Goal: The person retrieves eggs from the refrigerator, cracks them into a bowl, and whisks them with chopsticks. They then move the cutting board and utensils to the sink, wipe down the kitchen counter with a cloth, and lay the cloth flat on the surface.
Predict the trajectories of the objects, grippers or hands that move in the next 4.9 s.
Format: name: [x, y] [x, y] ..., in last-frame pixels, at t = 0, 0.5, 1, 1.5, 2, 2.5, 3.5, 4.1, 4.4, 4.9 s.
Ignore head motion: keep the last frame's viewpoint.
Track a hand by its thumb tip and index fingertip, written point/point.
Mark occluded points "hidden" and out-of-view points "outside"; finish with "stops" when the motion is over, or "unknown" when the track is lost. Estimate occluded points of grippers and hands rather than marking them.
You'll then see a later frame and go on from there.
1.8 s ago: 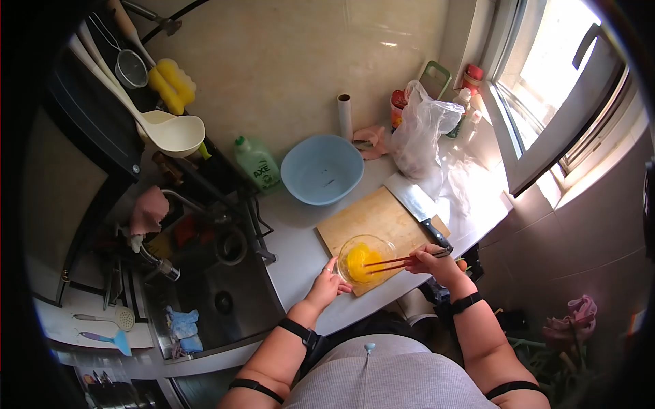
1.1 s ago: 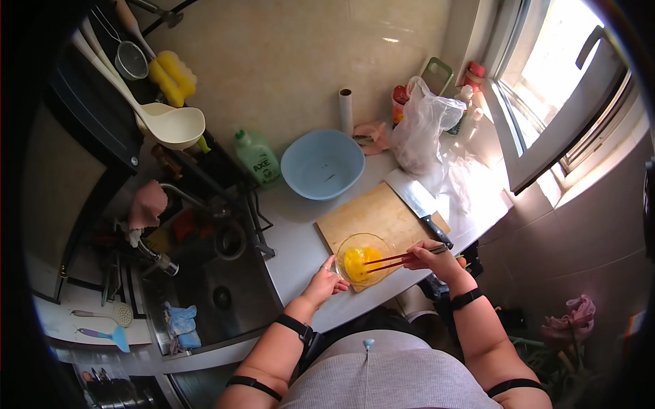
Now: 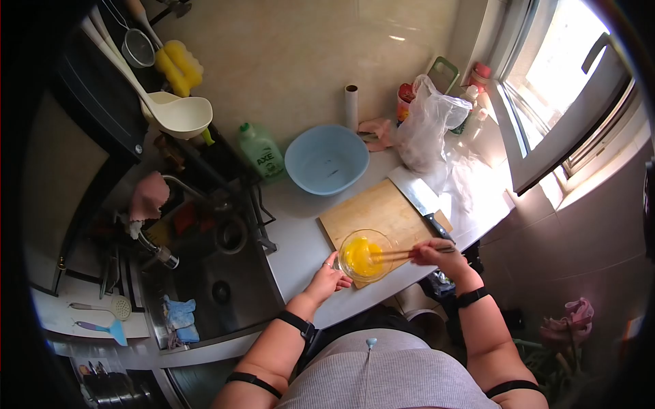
glass bowl of beaten eggs: [365, 256] [366, 255] [366, 256] [366, 255] [366, 256] [366, 255] [366, 256] [367, 256] [359, 259] [319, 306]
pair of red chopsticks: [410, 255] [410, 257] [409, 257] [411, 249] [408, 244] [409, 252] [410, 260] [410, 253] [400, 263] [359, 301]
left hand: [341, 272]/[335, 252] [341, 272]/[336, 252] [342, 271]/[336, 252] [342, 271]/[336, 252] [342, 271]/[336, 252] [341, 271]/[336, 252] [342, 272]/[336, 252] [346, 264]/[340, 265] [337, 268]/[331, 270] [305, 326]/[302, 331]
right hand: [423, 248]/[415, 250] [419, 252]/[412, 254] [423, 246]/[417, 249] [421, 247]/[414, 252] [425, 237]/[418, 240] [425, 240]/[418, 243] [419, 253]/[414, 257] [426, 248]/[419, 250] [414, 257]/[409, 259] [366, 292]/[363, 296]

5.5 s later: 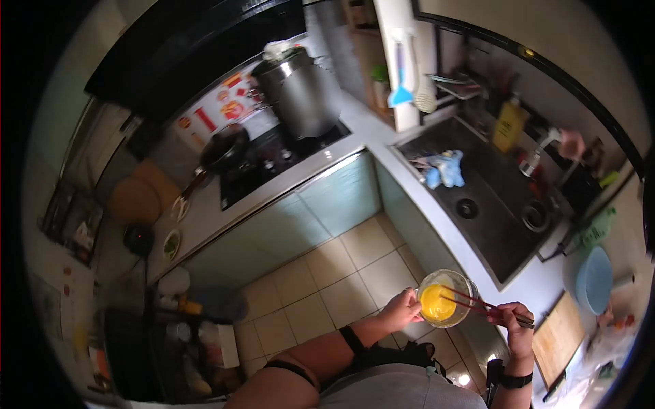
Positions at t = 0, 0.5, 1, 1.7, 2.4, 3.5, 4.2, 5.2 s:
glass bowl of beaten eggs: [444, 299] [361, 286] [359, 276] [395, 277] [320, 275] [190, 242] [189, 216] [194, 211]
pair of red chopsticks: [486, 308] [398, 299] [394, 315] [460, 316] [384, 273] [204, 223] [189, 215] [192, 207]
left hand: [422, 303]/[416, 304] [339, 293]/[335, 294] [334, 282]/[331, 282] [367, 279]/[365, 277] [301, 286]/[298, 293] [187, 256]/[187, 259] [185, 225]/[185, 228] [171, 264]/[176, 266]
right hand: [507, 309]/[500, 309] [408, 300]/[402, 300] [397, 324]/[394, 317] [476, 318]/[473, 320] [401, 265]/[401, 269] [197, 216]/[196, 215] [185, 222]/[181, 218] [188, 215]/[186, 212]

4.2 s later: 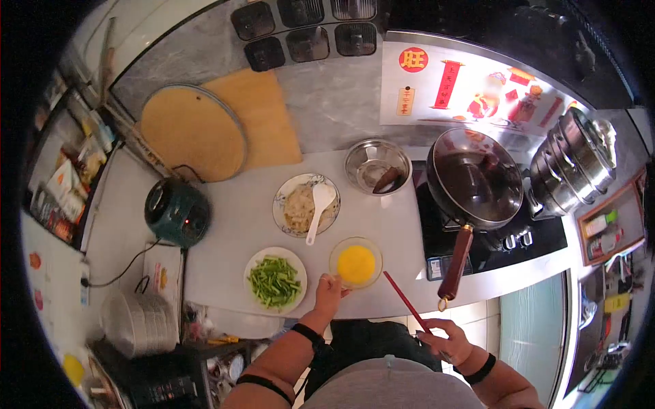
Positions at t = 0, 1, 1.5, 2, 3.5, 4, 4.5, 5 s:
glass bowl of beaten eggs: [355, 263] [356, 244] [356, 244] [356, 244] hidden hidden hidden hidden
pair of red chopsticks: [412, 310] [359, 241] [358, 242] [358, 242] hidden hidden hidden hidden
left hand: [340, 276]/[336, 282] [271, 319]/[277, 321] [267, 301]/[274, 298] unknown
right hand: [427, 345]/[421, 337] [366, 270]/[356, 259] [427, 344]/[426, 329] unknown

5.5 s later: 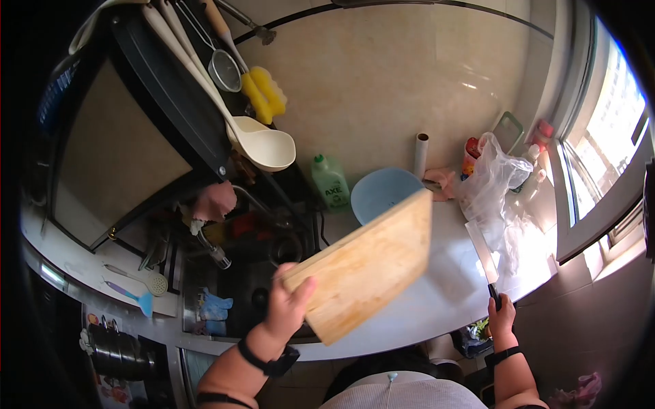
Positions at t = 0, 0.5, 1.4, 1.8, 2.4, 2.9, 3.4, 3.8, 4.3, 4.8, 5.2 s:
wooden cutting board: [363, 266] [281, 248] [303, 222] [309, 236] [302, 225] stops
black-handled cleaver: [485, 262] [475, 248] [457, 260] [450, 256] [419, 223] [439, 230] [468, 234] [460, 212] [426, 244] [278, 316] [199, 307]
light blue plastic basin: [385, 194] [385, 194] [385, 194] [385, 194] [385, 194] [389, 201] [403, 249] [329, 345] [187, 307] [185, 274] [190, 274]
left hand: [312, 280]/[305, 273] [252, 313]/[238, 304] [303, 279]/[289, 273] [311, 283]/[297, 278] [296, 265]/[276, 258] [387, 234]/[378, 240] [376, 278]/[377, 276] [295, 366]/[294, 363] [192, 336]/[192, 334] [189, 292]/[193, 292] [188, 307]/[194, 309]
right hand: [492, 300]/[499, 296] [482, 291]/[488, 288] [468, 301]/[474, 295] [462, 299]/[469, 293] [442, 256]/[448, 249] [460, 269]/[465, 262] [484, 277]/[490, 269] [472, 259]/[475, 250] [415, 316]/[424, 299] [295, 373]/[297, 364] [221, 334]/[220, 320]

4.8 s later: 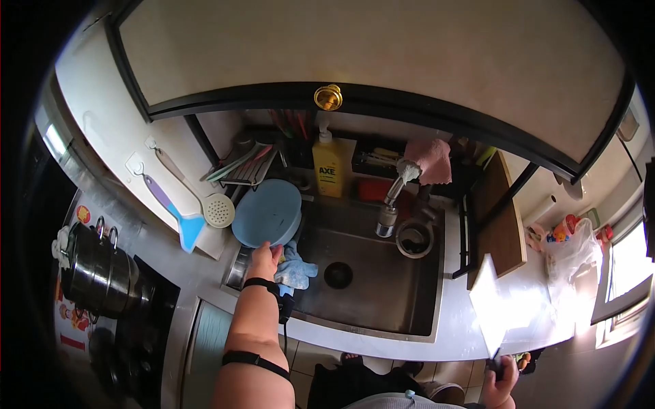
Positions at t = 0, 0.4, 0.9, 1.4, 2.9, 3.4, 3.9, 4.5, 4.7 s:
black-handled cleaver: [489, 312] [353, 282] [271, 223] [265, 231] [264, 242] [264, 242] stops
blue cleaning cloth: [295, 270] [295, 270] [295, 270] [295, 270] [295, 270] [295, 270] [298, 266] [412, 353] [440, 358]
left hand: [267, 239]/[271, 241] [265, 261]/[270, 265] [270, 375]/[269, 375] [271, 350]/[272, 349] [255, 287]/[247, 278] [268, 288]/[262, 278] [290, 273]/[286, 270] [413, 343]/[412, 335] [432, 347]/[436, 328]
right hand: [491, 369]/[500, 359] [391, 327]/[393, 308] [281, 238]/[281, 230] [270, 263]/[281, 245] [442, 364]/[436, 359] [452, 362]/[447, 358] [462, 365]/[459, 361] [436, 364]/[440, 344] [473, 373]/[474, 366]

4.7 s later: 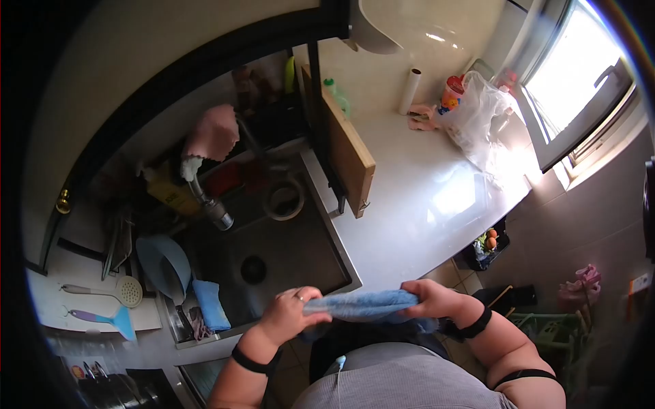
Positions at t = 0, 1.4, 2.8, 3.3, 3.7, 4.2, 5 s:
blue cleaning cloth: [363, 306] [384, 251] [452, 200] [461, 206] [461, 205] [462, 200] [458, 198]
white plastic shopping bag: [478, 115] [478, 115] [478, 115] [479, 114] [479, 99] [403, 94] [418, 104]
small clear plastic bag: hidden [501, 164] [501, 164] [501, 164] [501, 164] [501, 164] [515, 228]
left hand: [326, 311]/[314, 291] [341, 308]/[340, 298] [477, 159]/[465, 124] [480, 105]/[470, 107] [455, 64]/[459, 72] [380, 73]/[381, 79] [417, 146]/[395, 139]
right hand: [402, 311]/[400, 301] [393, 256]/[387, 234] [468, 192]/[466, 173] [482, 194]/[484, 178] [482, 193]/[485, 178] [481, 179]/[483, 167] [518, 237]/[518, 236]

